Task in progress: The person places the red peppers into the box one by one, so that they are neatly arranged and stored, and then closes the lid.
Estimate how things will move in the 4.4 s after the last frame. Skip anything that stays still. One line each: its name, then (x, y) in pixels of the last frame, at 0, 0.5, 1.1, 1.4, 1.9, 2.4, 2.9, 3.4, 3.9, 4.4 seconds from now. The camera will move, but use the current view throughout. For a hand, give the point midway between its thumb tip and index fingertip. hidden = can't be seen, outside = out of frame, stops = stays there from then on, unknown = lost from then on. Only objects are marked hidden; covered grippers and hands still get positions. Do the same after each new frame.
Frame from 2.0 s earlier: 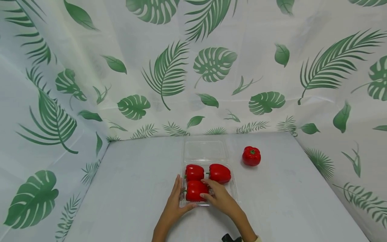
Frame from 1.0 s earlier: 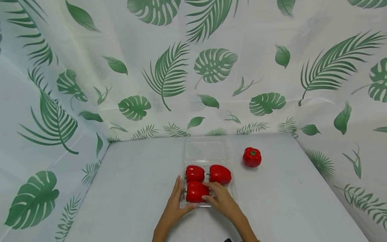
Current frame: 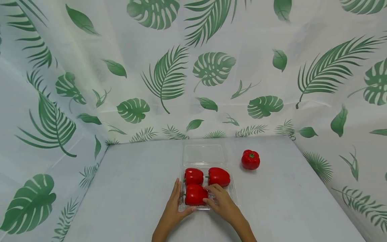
red bell pepper: (250, 160) (250, 160) (250, 160) (250, 160) (250, 160) (251, 161) (254, 162) (258, 162) (256, 164) (251, 166)
right hand: (210, 195) (210, 195) (229, 178) (249, 168) (255, 166) (256, 164) (262, 162) (263, 164) (261, 163) (259, 164)

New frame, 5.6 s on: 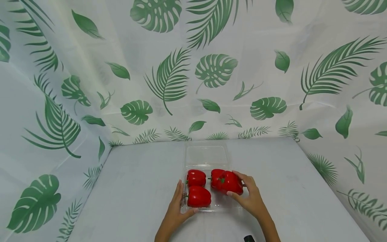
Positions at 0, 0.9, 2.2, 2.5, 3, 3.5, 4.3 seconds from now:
red bell pepper: (230, 183) (224, 195) stops
right hand: (236, 181) (227, 194) (225, 195) (227, 194) (234, 185) (236, 181) (243, 158)

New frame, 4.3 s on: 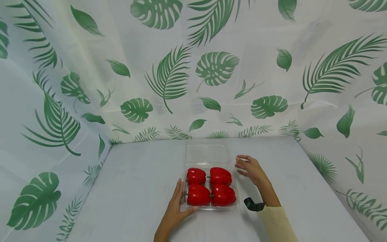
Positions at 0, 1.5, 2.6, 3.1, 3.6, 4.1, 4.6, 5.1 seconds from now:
left hand: (197, 191) (196, 191) (196, 191) (185, 185) (188, 186) stops
right hand: (243, 157) (238, 153) (244, 161) (243, 170) (242, 173) (248, 188) (246, 207) (246, 207)

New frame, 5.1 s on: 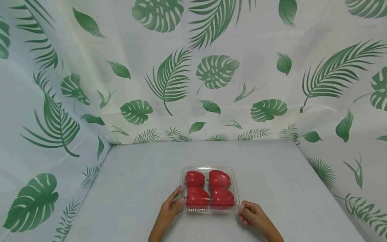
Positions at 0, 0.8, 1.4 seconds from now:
right hand: (246, 210) (243, 182) (235, 183)

